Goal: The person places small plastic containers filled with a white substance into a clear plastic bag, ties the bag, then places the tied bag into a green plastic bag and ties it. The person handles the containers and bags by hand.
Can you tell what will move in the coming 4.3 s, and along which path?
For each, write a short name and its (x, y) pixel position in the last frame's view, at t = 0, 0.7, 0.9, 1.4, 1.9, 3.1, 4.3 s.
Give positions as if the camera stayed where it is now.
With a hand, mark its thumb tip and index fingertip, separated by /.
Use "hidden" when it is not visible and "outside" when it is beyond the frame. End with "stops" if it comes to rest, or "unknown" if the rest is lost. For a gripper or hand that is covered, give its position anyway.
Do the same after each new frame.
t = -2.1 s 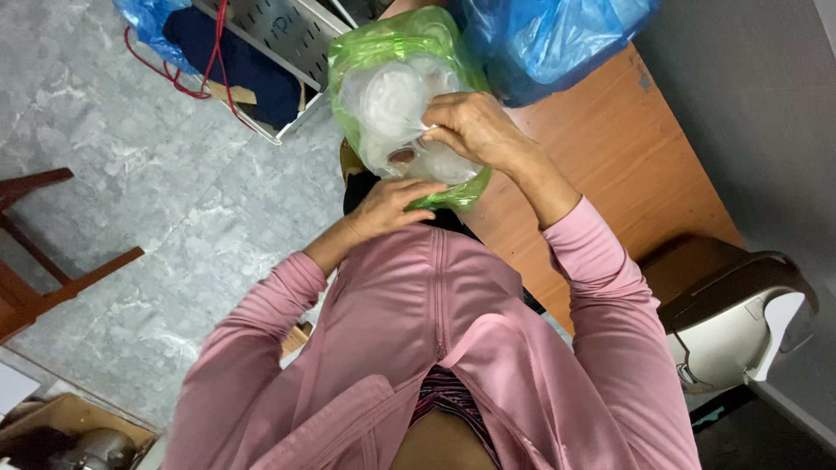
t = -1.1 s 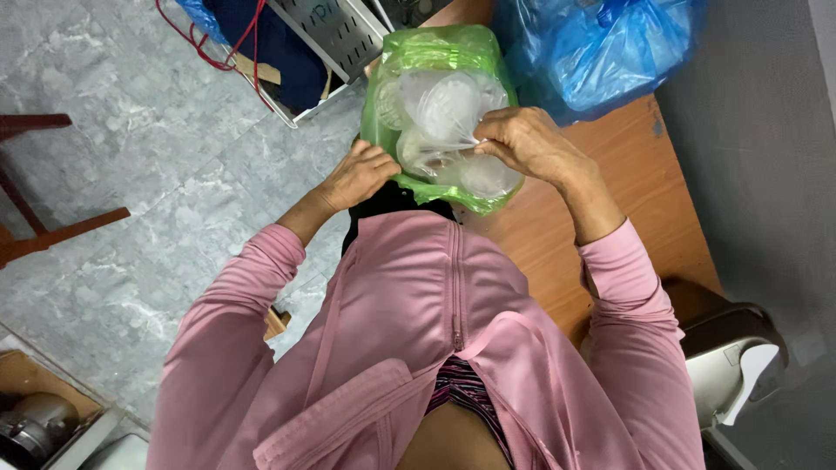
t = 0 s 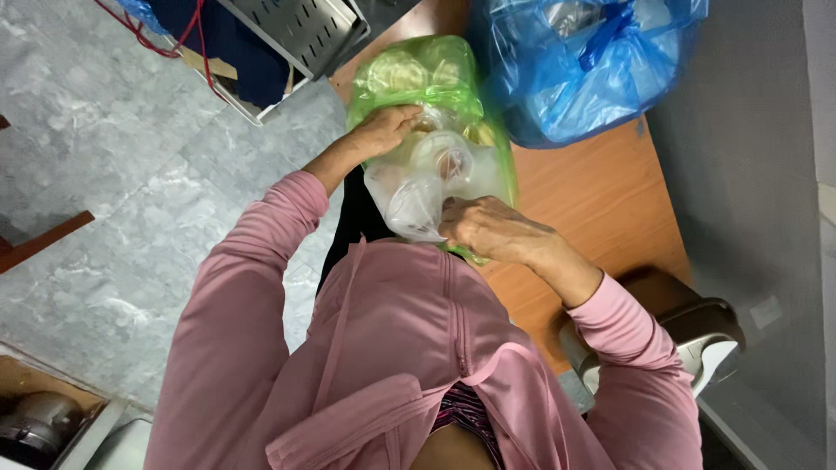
left hand: (417, 122)/(423, 109) (397, 127)/(414, 112) (423, 131)/(418, 110) (413, 124)/(418, 94) (420, 120)/(421, 84) (409, 130)/(418, 78) (402, 149)/(403, 108)

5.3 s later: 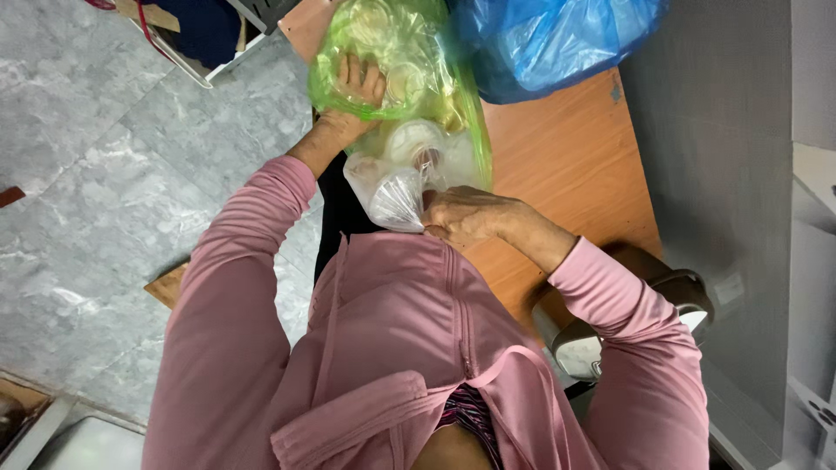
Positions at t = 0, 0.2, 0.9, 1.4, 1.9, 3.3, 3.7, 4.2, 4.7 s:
clear bag of white-filled containers: (408, 175) (408, 175) (405, 175) (408, 166) (400, 155) (404, 151) (410, 147) (414, 143) (413, 137)
left hand: (382, 106)/(373, 70) (382, 98)/(374, 68) (382, 124)/(373, 115) (383, 100)/(384, 107) (375, 76)/(382, 91) (400, 82)/(396, 83) (401, 92)/(400, 95) (406, 132)/(392, 105) (395, 123)/(382, 99)
right hand: (431, 234)/(441, 230) (431, 237)/(441, 233) (425, 233)/(436, 227) (428, 231)/(435, 224) (419, 223)/(429, 219) (414, 209)/(425, 206) (422, 189)/(430, 185) (429, 177)/(438, 172) (433, 168)/(436, 159)

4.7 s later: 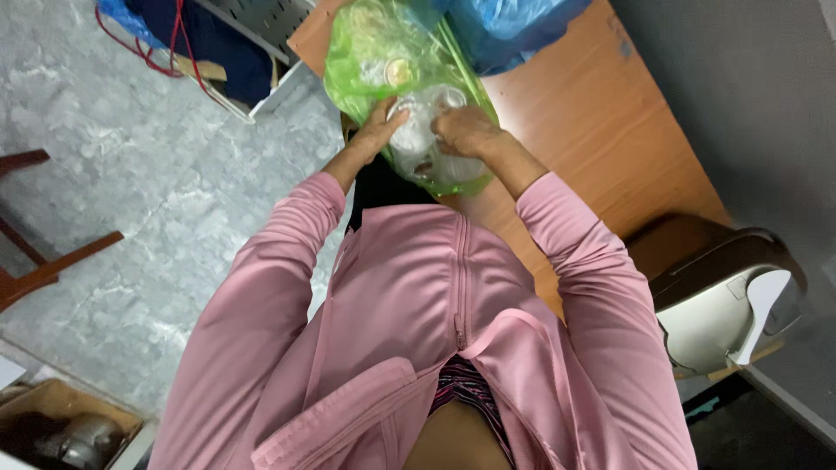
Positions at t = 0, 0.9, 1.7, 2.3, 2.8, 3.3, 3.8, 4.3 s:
green plastic bag: (405, 81) (419, 74) (425, 78) (428, 89) (429, 83) (438, 79) (449, 82) (452, 77)
clear bag of white-filled containers: (434, 133) (439, 118) (454, 115) stops
left hand: (407, 113)/(394, 95) (424, 153)/(423, 160) (438, 131)/(439, 145) (436, 144)/(433, 144) (434, 144)/(430, 149) (443, 143)/(440, 151) (447, 146)/(443, 154) (441, 158)/(441, 152)
right hand: (444, 147)/(446, 139) (461, 134)/(454, 117) (504, 150)/(520, 139) (486, 195)/(491, 185) (462, 182)/(462, 177) (460, 177)/(459, 173) (462, 165)/(464, 159) (458, 166)/(458, 159)

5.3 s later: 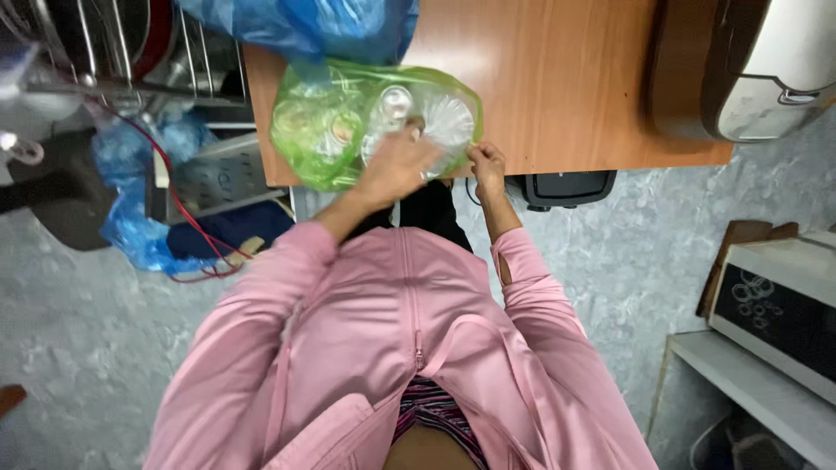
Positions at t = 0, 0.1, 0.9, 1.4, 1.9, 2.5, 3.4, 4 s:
clear bag of white-filled containers: (418, 127) (413, 127) (405, 130) (410, 125) (393, 134) stops
left hand: (422, 179)/(436, 147) (430, 189)/(467, 142) (422, 170)/(458, 135) (427, 151)/(446, 133) (371, 146)/(357, 130) (370, 120)/(365, 89) (380, 127)/(378, 101) (370, 114)/(363, 96)
right hand: (470, 146)/(470, 146) (472, 147)/(471, 148) (471, 136)/(467, 129) (442, 148)/(441, 137) (432, 142)/(435, 118) (428, 139)/(430, 121) (406, 88)/(401, 81) (397, 112)/(388, 115)

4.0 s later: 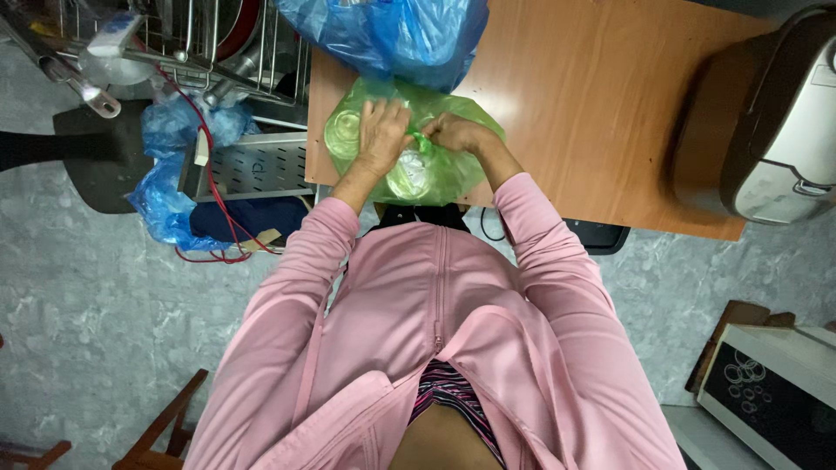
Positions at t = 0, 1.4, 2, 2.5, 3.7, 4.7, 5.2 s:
green plastic bag: (413, 141) (405, 142) (407, 146) (404, 144) (390, 137) (408, 142) (413, 138)
left hand: (409, 139)/(406, 122) (415, 127)/(409, 127) (421, 140)/(419, 135) (419, 136)/(417, 134) (408, 119)/(408, 120) stops
right hand: (433, 142)/(424, 143) (441, 136)/(438, 125) (436, 138)/(438, 125) (422, 130)/(423, 126) (411, 121)/(415, 112) (418, 137)/(420, 136) (494, 216)/(516, 189)

